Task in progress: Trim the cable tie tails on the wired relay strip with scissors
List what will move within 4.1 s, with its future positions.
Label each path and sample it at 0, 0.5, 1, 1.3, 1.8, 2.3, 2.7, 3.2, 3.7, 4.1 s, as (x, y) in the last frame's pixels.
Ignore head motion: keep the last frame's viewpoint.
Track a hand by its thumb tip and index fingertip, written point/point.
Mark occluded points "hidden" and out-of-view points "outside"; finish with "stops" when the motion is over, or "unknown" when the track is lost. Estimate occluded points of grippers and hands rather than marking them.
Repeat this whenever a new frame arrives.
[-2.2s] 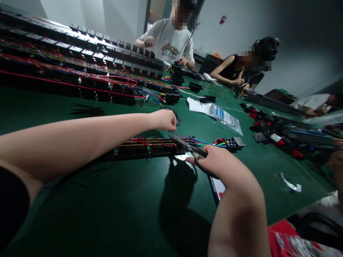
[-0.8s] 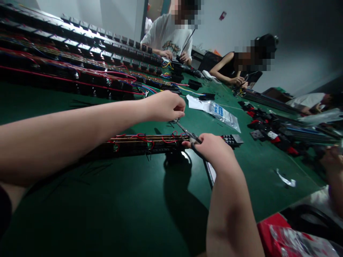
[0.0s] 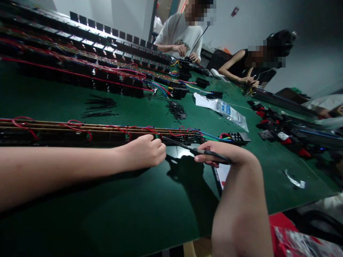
scissors with black and grey handles: (195, 151) (189, 148) (189, 148) (207, 134) (215, 148) (222, 154) (215, 152) (226, 145) (214, 145) (210, 144)
left hand: (157, 149)/(156, 153) (161, 146)/(156, 150) (160, 147)/(154, 149) (124, 160)/(130, 164) (181, 150)/(184, 151) (179, 139)/(176, 145) (176, 138)/(170, 144) stops
right hand: (188, 164)/(207, 161) (181, 160)/(200, 159) (183, 160)/(198, 157) (196, 141)/(209, 144) (206, 153)/(222, 159) (214, 163)/(225, 169) (207, 160)/(218, 164) (229, 150)/(233, 157) (218, 147)/(221, 156) (212, 148)/(217, 153)

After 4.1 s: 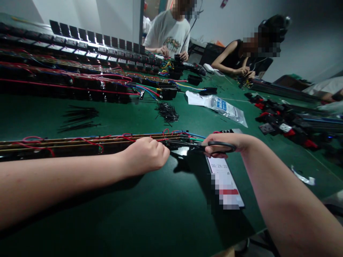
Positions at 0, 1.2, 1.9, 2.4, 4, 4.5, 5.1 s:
scissors with black and grey handles: (203, 147) (129, 165) (118, 162) (118, 162) (118, 162) (118, 162) hidden
relay strip with multicolored wires: (83, 146) (83, 146) (83, 146) (79, 143) (85, 139) (24, 72) (55, 46)
left hand: (162, 146)/(157, 153) (27, 181)/(31, 185) (8, 148)/outside (11, 144)/(6, 133) (10, 139)/(4, 127) outside outside
right hand: (202, 153)/(211, 156) (129, 174)/(129, 175) (148, 137)/(150, 123) (141, 134)/(152, 132) (153, 127)/(160, 119) (156, 60)/(165, 71) (117, 55)/(123, 49)

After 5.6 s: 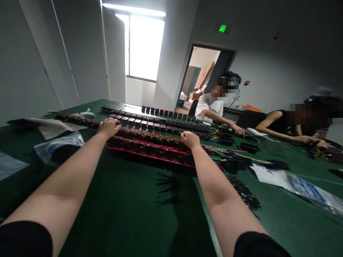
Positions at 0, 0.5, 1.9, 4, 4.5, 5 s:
relay strip with multicolored wires: (150, 140) (156, 154) (149, 161) stops
black relay strip with long red cable: hidden hidden (153, 146) (177, 249) (180, 245) (175, 244)
left hand: (122, 129)/(120, 124) (137, 146)/(137, 140) (137, 144)/(137, 138) unknown
right hand: (179, 141)/(181, 137) (170, 155)/(171, 151) (168, 151)/(168, 146) (216, 223)/(209, 223) unknown

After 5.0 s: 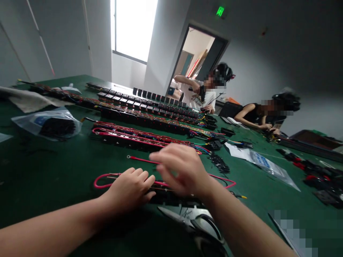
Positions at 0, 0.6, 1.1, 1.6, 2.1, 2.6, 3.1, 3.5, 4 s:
relay strip with multicolored wires: (147, 136) (139, 130) (142, 124) (147, 128) stops
black relay strip with long red cable: (169, 195) (166, 190) (165, 189) (171, 189) (171, 188) (174, 190) (171, 192) (168, 193) (170, 190)
black relay strip with looped red cable: (140, 143) (134, 137) (138, 130) (142, 134) stops
left hand: (152, 191)/(149, 183) (153, 189)/(150, 182) (154, 188)/(149, 180) (153, 186)/(148, 178) (142, 164)/(141, 157) (141, 164)/(136, 166) (138, 184)/(130, 172) (135, 179)/(129, 168) (124, 162)/(125, 167)
right hand: (159, 168)/(150, 158) (161, 140)/(162, 134) (159, 133)/(161, 127) (194, 184)/(191, 180) (187, 196)/(192, 189) (187, 196)/(193, 189) (190, 191)/(193, 186) (201, 198)/(201, 201) (197, 233)/(196, 230)

